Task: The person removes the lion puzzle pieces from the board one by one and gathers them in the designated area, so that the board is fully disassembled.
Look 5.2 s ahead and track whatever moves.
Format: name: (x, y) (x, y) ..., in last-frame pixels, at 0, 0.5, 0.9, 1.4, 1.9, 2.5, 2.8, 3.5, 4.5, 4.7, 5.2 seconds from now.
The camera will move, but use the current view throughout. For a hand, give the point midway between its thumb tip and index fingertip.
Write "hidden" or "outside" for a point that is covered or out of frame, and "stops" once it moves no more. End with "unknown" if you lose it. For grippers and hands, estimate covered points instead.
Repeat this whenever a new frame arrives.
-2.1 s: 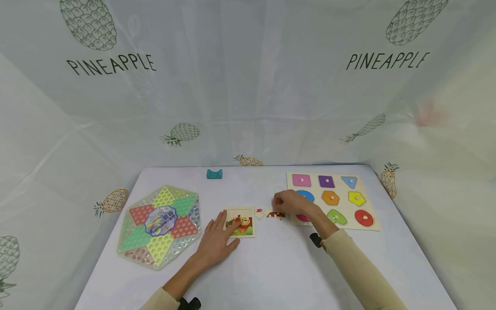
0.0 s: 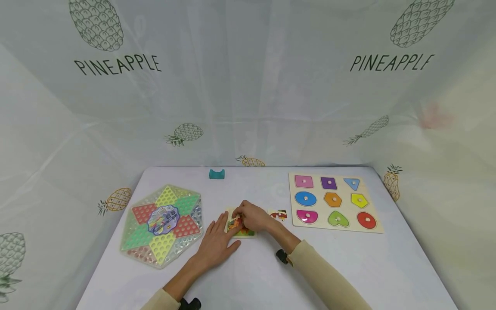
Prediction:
lion puzzle piece with green edge: (233, 222) (233, 222) (233, 222) (234, 221) (236, 220) (257, 216) (263, 223) stops
right hand: (238, 220) (236, 219) (236, 220) (236, 222) (236, 222) (261, 214) (265, 222) (264, 224) (264, 225) stops

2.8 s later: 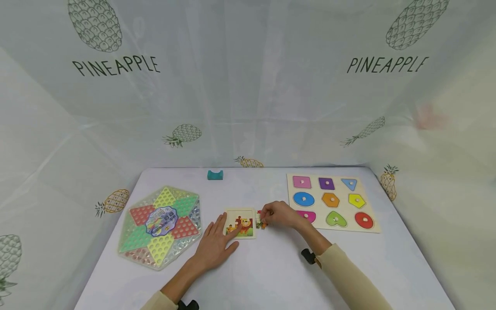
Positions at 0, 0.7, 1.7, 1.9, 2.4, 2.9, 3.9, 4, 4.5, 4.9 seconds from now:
right hand: (263, 223) (263, 224) (262, 225) (262, 225) (261, 229) (261, 228) (242, 221) stops

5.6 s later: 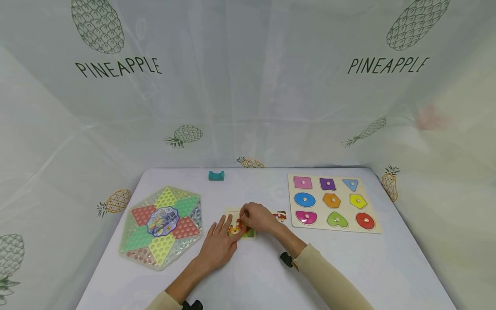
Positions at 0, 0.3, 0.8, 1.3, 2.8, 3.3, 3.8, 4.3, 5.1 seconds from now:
lion puzzle piece with red mane: (240, 222) (240, 222) (241, 221) (256, 216) (270, 225) stops
right hand: (242, 221) (241, 221) (240, 221) (257, 211) (273, 223) stops

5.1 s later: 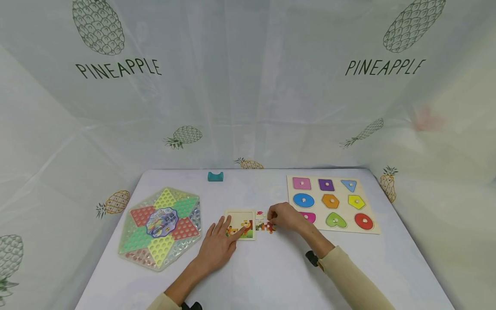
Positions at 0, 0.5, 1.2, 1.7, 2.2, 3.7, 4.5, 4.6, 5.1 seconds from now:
lion puzzle piece with face: (248, 225) (248, 225) (248, 225) (248, 225) (248, 225) (254, 221) (280, 224) stops
right hand: (270, 224) (255, 227) (252, 227) (252, 226) (251, 225) (259, 222) (286, 225) stops

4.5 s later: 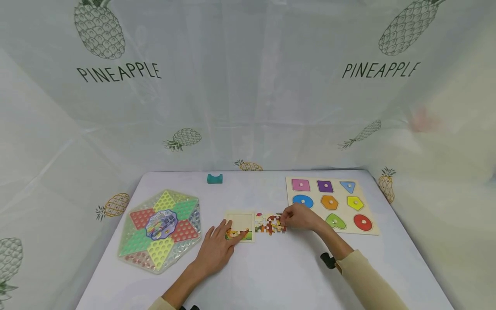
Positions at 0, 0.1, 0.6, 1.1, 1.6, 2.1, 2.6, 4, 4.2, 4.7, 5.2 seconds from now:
right hand: (285, 227) (285, 228) (284, 228) (283, 227) (283, 228) (283, 228) (283, 228) (250, 223) (240, 228) (233, 232) (234, 231)

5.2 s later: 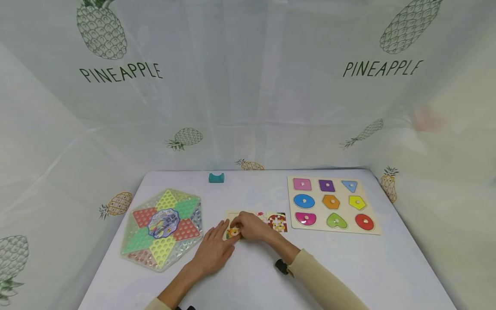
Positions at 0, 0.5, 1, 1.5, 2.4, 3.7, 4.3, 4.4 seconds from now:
lion puzzle corner piece, orange and green: (233, 232) (232, 233) (232, 232) (231, 233) (262, 219) (261, 238) stops
right hand: (235, 230) (235, 229) (232, 231) (230, 233) (262, 221) (261, 236) stops

